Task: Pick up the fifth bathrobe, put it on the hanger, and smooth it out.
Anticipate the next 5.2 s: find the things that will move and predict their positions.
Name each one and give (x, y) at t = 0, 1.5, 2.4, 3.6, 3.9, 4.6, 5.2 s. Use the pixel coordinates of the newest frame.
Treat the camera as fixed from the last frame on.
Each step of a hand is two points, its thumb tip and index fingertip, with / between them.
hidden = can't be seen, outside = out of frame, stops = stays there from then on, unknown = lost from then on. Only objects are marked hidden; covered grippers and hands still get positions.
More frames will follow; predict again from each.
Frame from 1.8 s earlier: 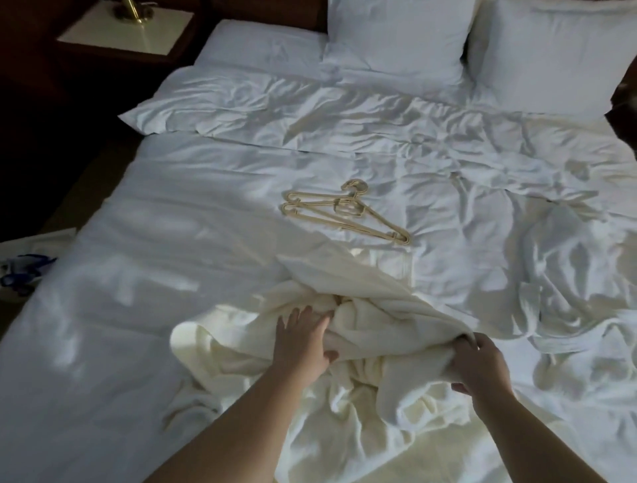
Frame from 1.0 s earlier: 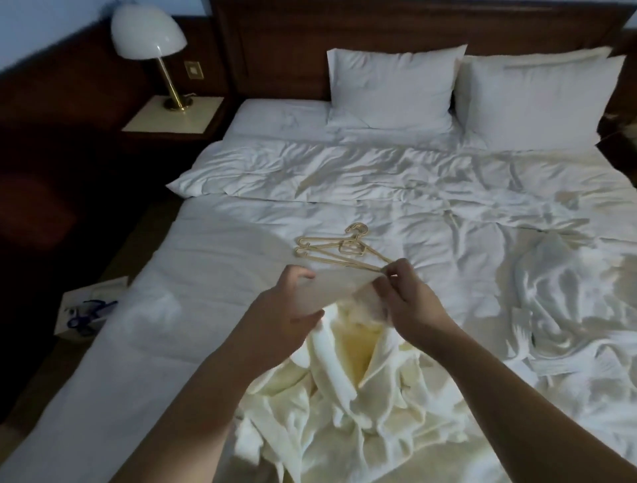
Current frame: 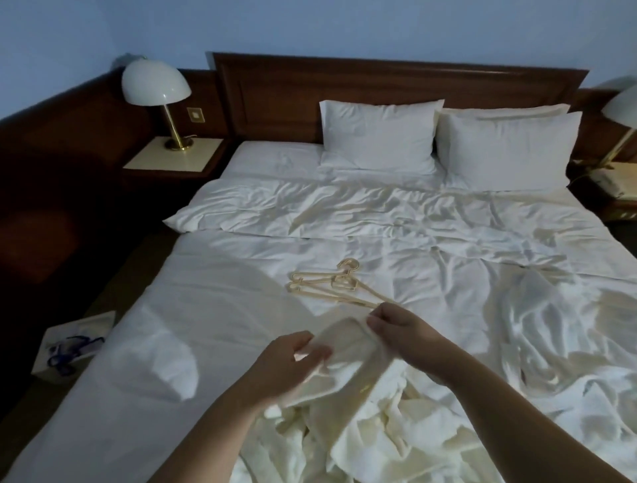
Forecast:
cream bathrobe: (358, 413) (337, 353) (339, 408) (348, 413) (347, 409) (338, 424) (337, 426)
beige plastic hanger: (338, 286) (335, 289) (350, 350) (304, 396) (301, 391) (300, 401) (299, 403)
left hand: (325, 348)/(312, 361) (316, 333)/(313, 342) (295, 351)/(295, 350) (315, 334)/(313, 344) (317, 334)/(311, 342) (319, 350)/(314, 350) (328, 333)/(312, 349)
right hand: (369, 319)/(374, 332) (380, 300)/(377, 298) (407, 385)/(395, 371) (341, 418)/(331, 413) (338, 411)/(328, 404) (338, 420)/(328, 409) (337, 420)/(329, 420)

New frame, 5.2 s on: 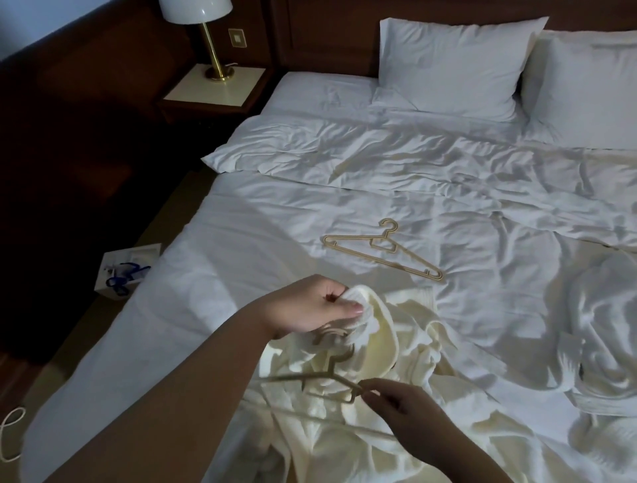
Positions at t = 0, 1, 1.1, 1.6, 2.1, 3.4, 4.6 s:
cream bathrobe: (363, 408) (346, 386) (343, 381) (361, 355) (360, 352) (439, 377) (424, 445)
beige plastic hanger: (323, 390) (319, 335) (320, 328) (382, 295) (406, 302) (497, 305) (446, 323)
left hand: (364, 305)/(343, 319) (355, 273)/(353, 280) (352, 274)/(347, 275) (323, 289)/(301, 293) (317, 288)/(318, 281) (310, 271)/(306, 287) (341, 268)/(344, 213)
right hand: (363, 396)/(354, 395) (341, 336)/(343, 316) (350, 327)/(348, 307) (403, 294)/(399, 282) (438, 301)/(433, 289) (543, 316)/(563, 310) outside

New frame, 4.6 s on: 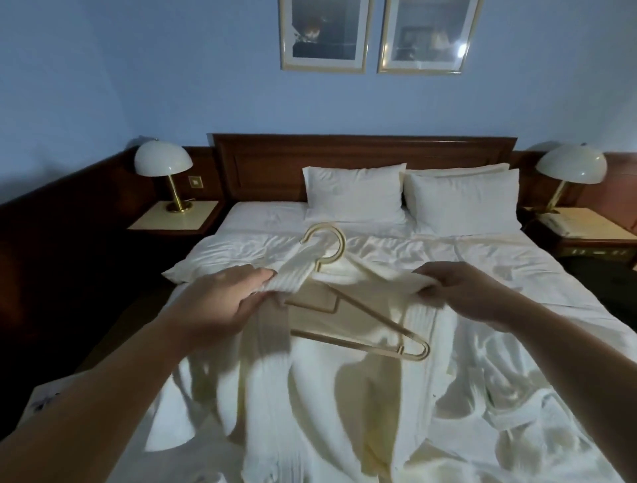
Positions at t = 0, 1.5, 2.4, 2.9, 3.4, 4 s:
cream bathrobe: (323, 383) (313, 341) outside outside hidden hidden
beige plastic hanger: (323, 314) (331, 245) outside hidden hidden hidden
left hand: (267, 288)/(270, 270) (237, 255)/(231, 249) outside unknown
right hand: (420, 297)/(412, 294) (365, 233)/(391, 252) (82, 30)/(129, 86) outside unknown

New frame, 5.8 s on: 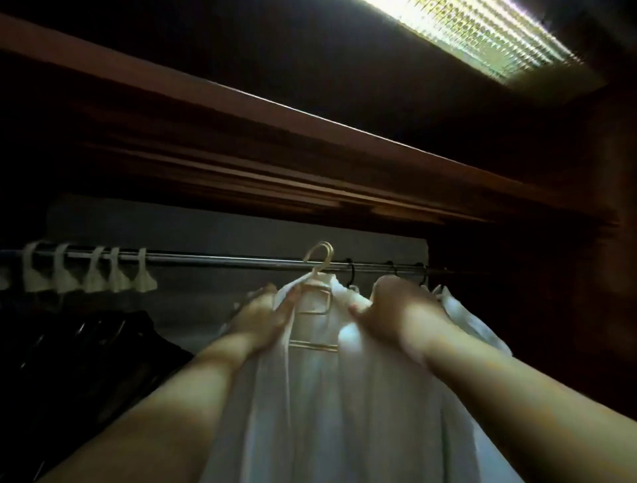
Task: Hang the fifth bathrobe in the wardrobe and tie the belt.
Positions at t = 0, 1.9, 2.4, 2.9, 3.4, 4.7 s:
cream bathrobe: (333, 393) outside outside outside outside outside
left hand: (297, 281)/(279, 309) outside outside outside outside outside
right hand: (341, 286)/(375, 316) outside unknown

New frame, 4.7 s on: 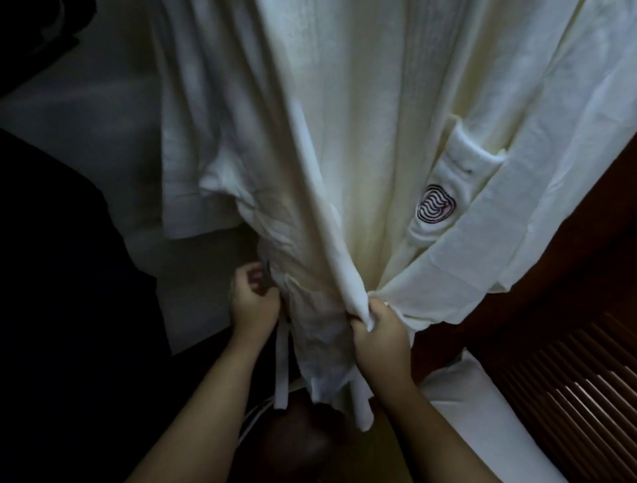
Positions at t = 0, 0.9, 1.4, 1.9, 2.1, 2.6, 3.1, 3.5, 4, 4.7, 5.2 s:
cream bathrobe: (343, 184) (365, 250) (442, 422) (367, 372) (361, 287) (347, 273) hidden hidden hidden hidden hidden
cream bathrobe belt: (358, 309) (348, 407) (341, 456) (322, 425) (322, 419) (317, 415) (317, 397) (300, 443) (297, 427) (309, 459) (328, 453)
left hand: (277, 287)/(268, 271) (308, 402)/(309, 403) (339, 429)/(343, 444) (325, 429)/(335, 427) (320, 424)/(334, 419) (306, 432)/(320, 424) (297, 408)/(323, 400) (272, 417)/(299, 410) (300, 455)/(314, 457) (271, 479)/outside outside/(319, 482)
right hand: (361, 320)/(356, 320) (390, 396)/(401, 374) outside (390, 388)/(400, 374) (384, 305)/(432, 301) (525, 397)/(582, 383) outside outside (317, 319)/(317, 241) unknown

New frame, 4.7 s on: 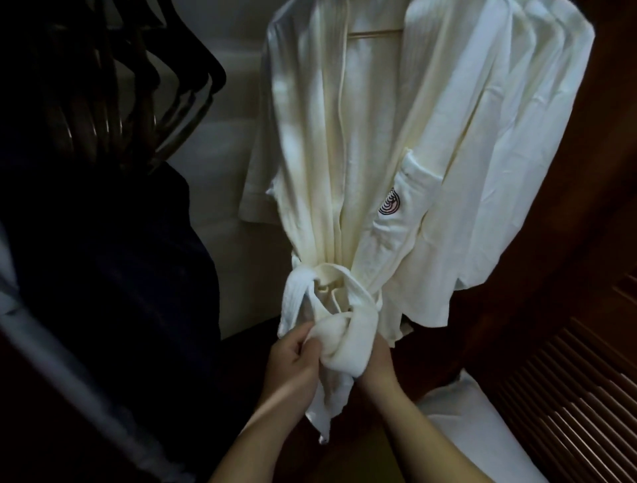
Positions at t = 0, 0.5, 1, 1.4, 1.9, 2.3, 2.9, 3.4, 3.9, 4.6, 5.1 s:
cream bathrobe: (368, 189) (368, 189) (368, 189) (368, 189) (407, 170) (387, 163) (382, 146) (381, 164) (372, 166) (379, 146) (379, 146)
cream bathrobe belt: (338, 324) (349, 329) (337, 331) (327, 322) (341, 261) (326, 237) (318, 240) (323, 244) (326, 242) (319, 232) (365, 174)
left hand: (313, 341)/(338, 330) (322, 355)/(343, 344) (308, 339)/(327, 338) (304, 319)/(320, 316) (319, 253)/(325, 265) (289, 224)/(292, 230) (306, 217)/(309, 222) (300, 231)/(299, 229) (292, 209)/(289, 214) (303, 213)/(295, 212) (416, 16)/outside

